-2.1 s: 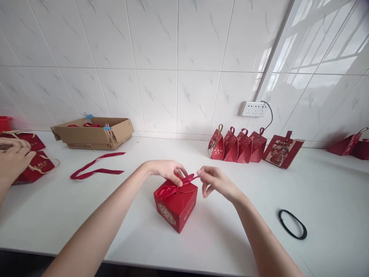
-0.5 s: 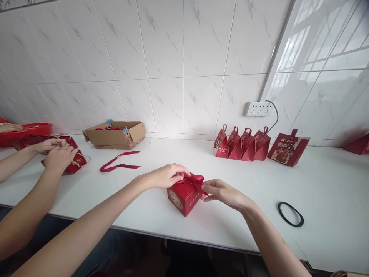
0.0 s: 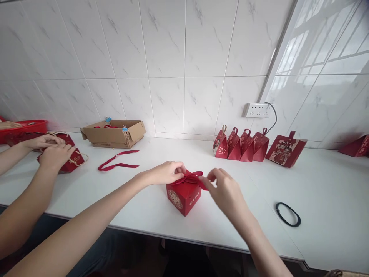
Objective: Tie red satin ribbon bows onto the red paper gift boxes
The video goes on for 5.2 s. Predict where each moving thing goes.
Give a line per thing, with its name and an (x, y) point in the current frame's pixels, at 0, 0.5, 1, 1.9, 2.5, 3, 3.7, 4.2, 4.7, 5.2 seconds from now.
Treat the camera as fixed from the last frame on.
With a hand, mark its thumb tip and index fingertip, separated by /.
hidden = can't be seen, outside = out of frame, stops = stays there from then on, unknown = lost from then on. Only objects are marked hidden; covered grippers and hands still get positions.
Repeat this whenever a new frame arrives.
left hand: (185, 175)/(186, 177) (183, 178)/(183, 179) (187, 176)/(190, 182) (189, 183)/(191, 177) (190, 186)/(193, 181) (188, 180)/(192, 181) (188, 181)/(193, 182) (192, 186)/(193, 180) (189, 187)/(189, 176) (175, 177)/(175, 181)
right hand: (199, 179)/(205, 186) (182, 188)/(178, 192) (201, 189)/(192, 192) (206, 180)/(205, 187) (197, 192)/(192, 190) (198, 197)/(192, 200) (207, 188)/(198, 179) (207, 197)/(204, 203) (198, 165)/(197, 165) (195, 167)/(195, 173)

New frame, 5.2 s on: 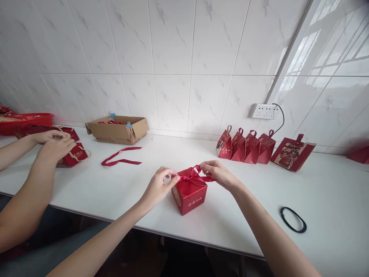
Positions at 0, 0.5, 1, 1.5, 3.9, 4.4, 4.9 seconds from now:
left hand: (178, 176)/(177, 179) (179, 178)/(177, 182) (177, 180)/(176, 183) (176, 168)/(174, 173) (183, 166)/(187, 162) (184, 166)/(188, 164) (186, 171)/(191, 170)

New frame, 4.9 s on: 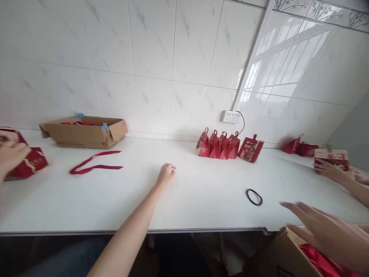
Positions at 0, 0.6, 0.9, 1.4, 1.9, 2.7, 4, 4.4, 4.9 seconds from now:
long red satin ribbon: (89, 163) (89, 163) (95, 161) (163, 157) (172, 162) (197, 153) (191, 157) (187, 152) (188, 149)
left hand: (172, 171)/(177, 170) (153, 164)/(155, 163) (117, 170)/(118, 168) (184, 165)/(188, 165) (189, 164)/(185, 171) (166, 158)/(166, 161) (174, 156)/(175, 158) (167, 155)/(169, 156) (167, 155)/(171, 159)
right hand: (262, 204)/(258, 198) (178, 175)/(180, 180) (175, 176)/(178, 179) (184, 163)/(181, 163) (199, 152)/(198, 162) (229, 150)/(229, 149) (195, 160)/(195, 164) (202, 157)/(200, 160) (200, 159)/(198, 162)

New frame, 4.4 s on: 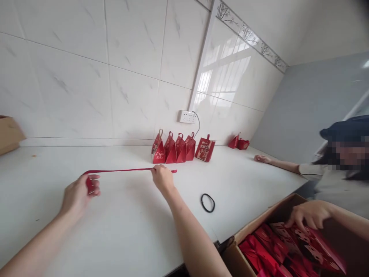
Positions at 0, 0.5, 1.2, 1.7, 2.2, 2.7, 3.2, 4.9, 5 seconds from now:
long red satin ribbon: (122, 170) (125, 164) (112, 166) (116, 184) (120, 187) (108, 191) (103, 182) (123, 192) (120, 187)
left hand: (92, 176)/(97, 177) (96, 175)/(104, 179) (61, 180)/(65, 175) (92, 173)/(97, 177) (135, 195)/(129, 211) (88, 171)/(91, 167) (39, 176)/(51, 165) (97, 166)/(113, 162) unknown
right hand: (153, 169)/(152, 172) (150, 171)/(149, 175) (170, 165)/(166, 168) (145, 176)/(145, 166) (130, 192)/(126, 190) (125, 194)/(124, 199) (144, 182)/(139, 183) (113, 198)/(108, 211) (115, 198)/(108, 212)

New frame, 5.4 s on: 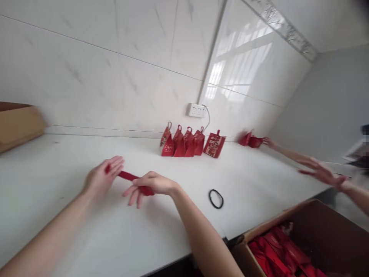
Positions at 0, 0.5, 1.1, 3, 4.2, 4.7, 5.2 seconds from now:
long red satin ribbon: (130, 177) (154, 171) (152, 195) hidden (95, 183) (89, 181) (97, 179)
red gift box with bow and rope handle: hidden hidden hidden (70, 179) (118, 180) (125, 177) (130, 173)
left hand: (110, 163)/(119, 158) (139, 179)/(145, 181) (151, 193)/(150, 209) unknown
right hand: (131, 184)/(126, 201) (172, 155)/(169, 175) (171, 149)/(155, 158) (132, 183)/(151, 158) (147, 167)/(147, 165) (147, 166)/(149, 170) (150, 165)/(152, 169)

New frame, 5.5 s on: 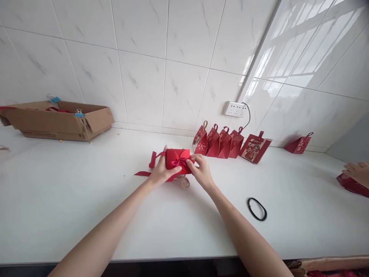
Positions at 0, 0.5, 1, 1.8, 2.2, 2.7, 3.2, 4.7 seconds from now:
left hand: (180, 167)/(168, 147) (171, 157)/(168, 149) (171, 156)/(169, 152) (173, 160)/(170, 165) (168, 156)/(167, 161) (170, 158)/(167, 163) (172, 159)/(169, 164) (177, 161)/(167, 153)
right hand: (188, 160)/(189, 165) (184, 168)/(188, 167) (186, 165)/(188, 164) (190, 159)/(193, 165) (188, 161)/(191, 167) (187, 160)/(192, 164) (180, 167)/(189, 157) (186, 179)/(193, 179)

